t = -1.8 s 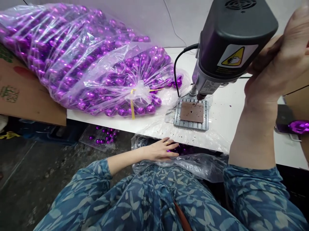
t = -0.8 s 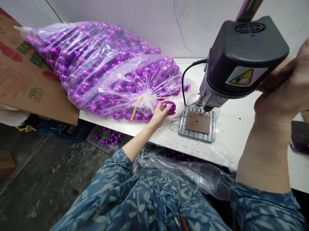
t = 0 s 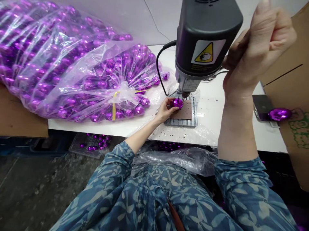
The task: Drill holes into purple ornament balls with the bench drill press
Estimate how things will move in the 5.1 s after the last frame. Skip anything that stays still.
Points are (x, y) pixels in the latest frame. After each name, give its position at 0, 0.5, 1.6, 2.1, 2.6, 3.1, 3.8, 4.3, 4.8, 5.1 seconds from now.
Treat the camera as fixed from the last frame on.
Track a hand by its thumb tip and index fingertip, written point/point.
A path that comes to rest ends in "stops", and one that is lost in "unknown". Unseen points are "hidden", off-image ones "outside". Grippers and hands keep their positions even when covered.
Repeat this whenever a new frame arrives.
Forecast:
purple ornament ball: (178, 103) (182, 106) (181, 106) (182, 105) (182, 106) (175, 115) hidden hidden hidden hidden
purple ornament ball: hidden hidden hidden hidden hidden hidden hidden (156, 77) (161, 107) (173, 103)
drill press feed lever: (234, 59) (233, 59) (222, 80) (218, 84) (216, 85) (232, 58) (234, 54) (233, 53) (233, 57) (233, 59)
left hand: (179, 107)/(175, 100) (184, 112)/(182, 102) (185, 111)/(182, 102) (185, 111)/(182, 102) (186, 111)/(182, 101) (179, 123)/(178, 115) (158, 97)/(161, 98) (161, 81)/(159, 76) (159, 104)/(161, 101) (174, 104)/(172, 99)
right hand: outside/(256, 41) (271, 2)/(255, 41) (247, 66)/(234, 90) (230, 93)/(220, 92) (224, 95)/(222, 101) outside/(257, 41) outside/(254, 44) outside/(254, 46) unknown

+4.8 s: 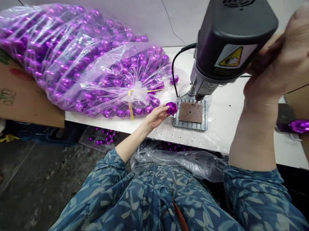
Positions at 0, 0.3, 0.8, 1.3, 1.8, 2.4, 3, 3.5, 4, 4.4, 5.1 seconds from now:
purple ornament ball: (171, 108) (184, 106) (190, 106) (192, 110) (193, 110) (193, 109) (193, 109) (193, 110) (185, 133) hidden hidden
drill press feed lever: (260, 63) (259, 65) (261, 65) (261, 66) (256, 72) (242, 86) (237, 88) (236, 89) (258, 65) (260, 64) (262, 62)
left hand: (170, 106)/(171, 103) (185, 107)/(183, 102) (192, 109)/(188, 101) (194, 116)/(192, 104) (195, 115)/(192, 105) (195, 115)/(191, 105) (195, 115)/(192, 105) (195, 115)/(192, 105) (188, 141)/(187, 131) (169, 109)/(173, 109) unknown

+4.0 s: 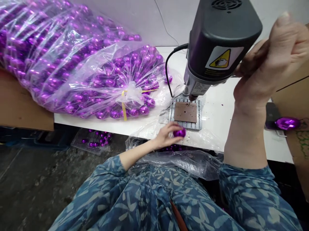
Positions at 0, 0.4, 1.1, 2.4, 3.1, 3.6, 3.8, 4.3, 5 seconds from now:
purple ornament ball: (168, 79) (168, 79) hidden (188, 109) (188, 109) (188, 109) (188, 109) (188, 109) (181, 118)
drill press feed lever: (245, 65) (247, 65) (249, 63) (248, 68) (235, 82) (229, 87) (227, 88) (226, 89) (247, 66)
left hand: (183, 140)/(182, 130) (164, 109)/(167, 109) unknown
right hand: (288, 1)/(269, 56) (291, 6)/(267, 58) (302, 6)/(269, 58) (295, 18)/(267, 55) (275, 62)/(254, 89) (252, 88)/(238, 101) (238, 98)/(231, 91) (237, 101)/(225, 106) (287, 4)/(268, 55)

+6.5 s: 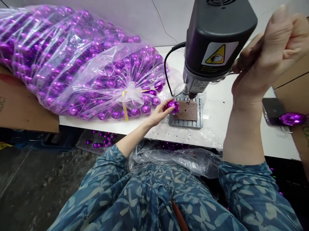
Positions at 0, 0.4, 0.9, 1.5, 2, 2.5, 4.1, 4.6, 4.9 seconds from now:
purple ornament ball: (174, 107) (181, 104) (185, 104) (187, 108) (188, 108) (188, 108) (175, 137) hidden hidden
drill press feed lever: (243, 62) (243, 64) (243, 63) (241, 65) (232, 78) (228, 83) (245, 57) stops
left hand: (174, 107)/(174, 100) (182, 105)/(181, 98) (185, 109)/(185, 99) (190, 114)/(188, 102) (190, 114)/(189, 102) (191, 114)/(189, 103) (177, 146)/(182, 139) (160, 94)/(163, 92) (158, 94)/(163, 88)
right hand: outside/(263, 48) (304, 13)/(266, 49) (295, 13)/(264, 47) (292, 12)/(265, 49) (279, 50)/(253, 81) (253, 81)/(244, 96) outside/(263, 45) outside/(262, 46) unknown

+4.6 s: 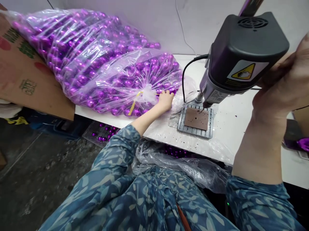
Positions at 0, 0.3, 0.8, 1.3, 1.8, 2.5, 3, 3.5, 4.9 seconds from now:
purple ornament ball: hidden (172, 90) (179, 110) (192, 111) (196, 116) (197, 116) (198, 116) (197, 116) hidden
drill press feed lever: (270, 78) (270, 79) (269, 79) (267, 79) (266, 80) (257, 91) (248, 98) (243, 100) hidden
left hand: (172, 99)/(174, 97) (169, 98)/(175, 94) (176, 105)/(181, 104) (193, 112)/(191, 105) (197, 120)/(195, 109) (200, 122)/(198, 111) (199, 122)/(198, 112) (199, 122)/(197, 112) (174, 108)/(178, 106)

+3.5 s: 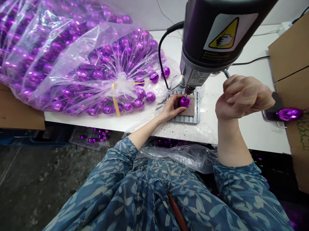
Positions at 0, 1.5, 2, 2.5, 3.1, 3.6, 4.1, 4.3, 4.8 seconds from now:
purple ornament ball: (154, 77) (154, 77) (155, 72) (159, 81) (157, 73) (155, 77) (170, 102) (174, 100) (176, 96)
drill press feed lever: (228, 76) hidden (255, 48) (256, 46) (258, 44) (257, 45) (252, 50) (253, 49) (255, 49)
left hand: (187, 108)/(184, 97) (159, 97)/(163, 94) (157, 76)/(158, 68) (161, 87)/(161, 80) (157, 79)/(158, 69) (152, 73)/(155, 69) (167, 96)/(170, 93) (170, 94)/(174, 91) (178, 99)/(176, 89)

